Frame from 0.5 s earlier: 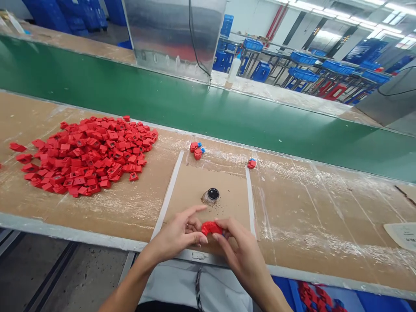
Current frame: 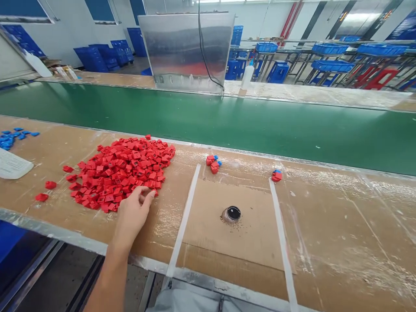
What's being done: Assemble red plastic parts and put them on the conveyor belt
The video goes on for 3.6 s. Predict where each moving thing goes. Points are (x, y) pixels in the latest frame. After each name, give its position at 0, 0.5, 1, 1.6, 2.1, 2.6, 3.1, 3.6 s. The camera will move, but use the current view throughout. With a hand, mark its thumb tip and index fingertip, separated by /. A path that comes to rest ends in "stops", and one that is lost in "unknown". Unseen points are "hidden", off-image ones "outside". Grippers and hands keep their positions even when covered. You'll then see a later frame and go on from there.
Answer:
small red plastic shell: (145, 192) (157, 198) (169, 211) (222, 235) (220, 240) stops
red plastic part with blue tip: (277, 176) (277, 176) (282, 187) (253, 216) (244, 218) (242, 218) (242, 217) (232, 234)
left hand: (152, 192)/(150, 193) (160, 198)/(157, 199) (173, 210)/(176, 210) (229, 242)/(229, 238) (229, 248)/(228, 247) (230, 248)/(228, 246) (229, 249)/(229, 247) (224, 251)/(229, 246)

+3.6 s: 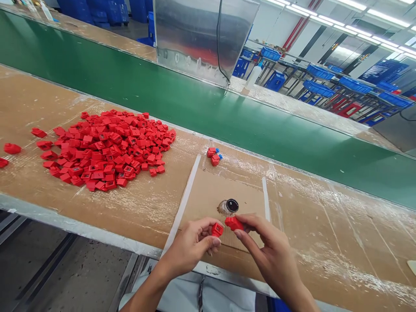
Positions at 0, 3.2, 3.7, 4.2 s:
small red plastic shell: (218, 230) hidden hidden (211, 217)
red plastic part with blue tip: (235, 224) hidden hidden (219, 219)

